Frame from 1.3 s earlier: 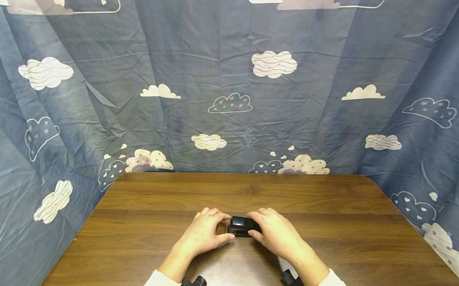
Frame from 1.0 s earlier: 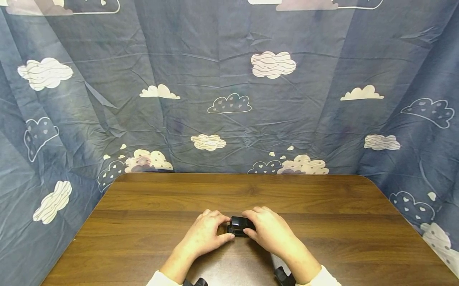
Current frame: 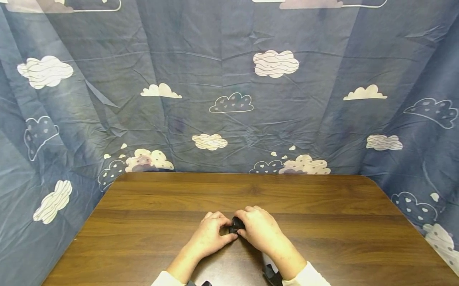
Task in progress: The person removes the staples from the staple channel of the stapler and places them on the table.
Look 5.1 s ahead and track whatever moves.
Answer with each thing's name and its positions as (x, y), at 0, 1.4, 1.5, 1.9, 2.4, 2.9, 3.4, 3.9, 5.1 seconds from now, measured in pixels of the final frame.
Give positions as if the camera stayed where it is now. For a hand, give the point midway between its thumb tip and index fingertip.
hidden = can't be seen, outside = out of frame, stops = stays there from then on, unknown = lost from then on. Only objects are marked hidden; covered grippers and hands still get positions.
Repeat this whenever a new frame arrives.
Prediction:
black stapler: (237, 226) (245, 230) (246, 230) (249, 231) (251, 231) (252, 231) stops
right hand: (243, 224) (250, 217) (251, 217) (254, 216) (260, 215) (265, 215) (268, 214) (272, 213) (283, 213)

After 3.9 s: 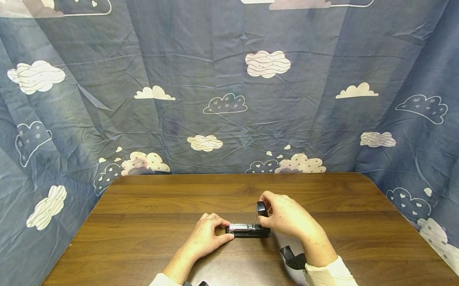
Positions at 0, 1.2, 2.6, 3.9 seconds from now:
right hand: (267, 212) (278, 211) (287, 213) (297, 222)

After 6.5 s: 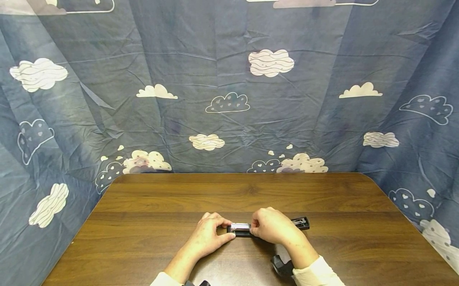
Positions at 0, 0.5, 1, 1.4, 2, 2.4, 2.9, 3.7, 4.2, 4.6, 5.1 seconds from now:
short silver staple strip: (245, 226) (245, 226) (245, 226) (245, 226) (244, 226) (244, 226) (245, 226) (249, 222) (248, 237) (245, 248) (243, 253)
right hand: (260, 228) (258, 229) (258, 229) (258, 229) (257, 226) (255, 226) (257, 225) (261, 222) (261, 234) (257, 245) (257, 248)

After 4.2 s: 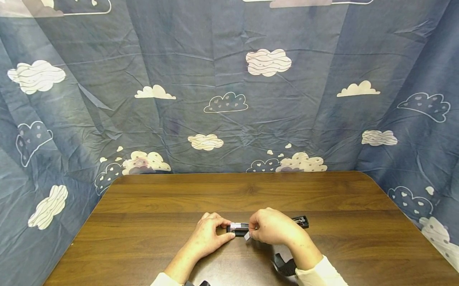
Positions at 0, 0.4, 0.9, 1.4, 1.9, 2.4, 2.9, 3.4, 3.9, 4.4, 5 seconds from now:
short silver staple strip: (247, 236) (244, 248) (242, 253) stops
right hand: (260, 233) (256, 245) (256, 247) (256, 247) (257, 242) (251, 225) (252, 226) (250, 229) (249, 229) (248, 227) (246, 225)

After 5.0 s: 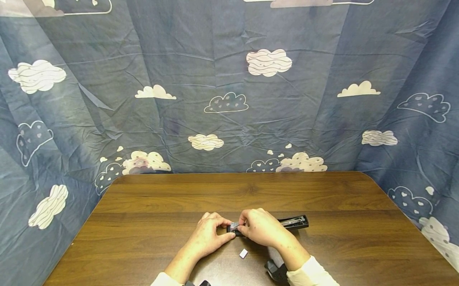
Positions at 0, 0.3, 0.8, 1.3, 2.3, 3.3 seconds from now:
long silver staple strip: (235, 225) (234, 226) (235, 225) (241, 223) (253, 249) hidden
right hand: (247, 225) (245, 225) (246, 224) (252, 222) (264, 242) unknown

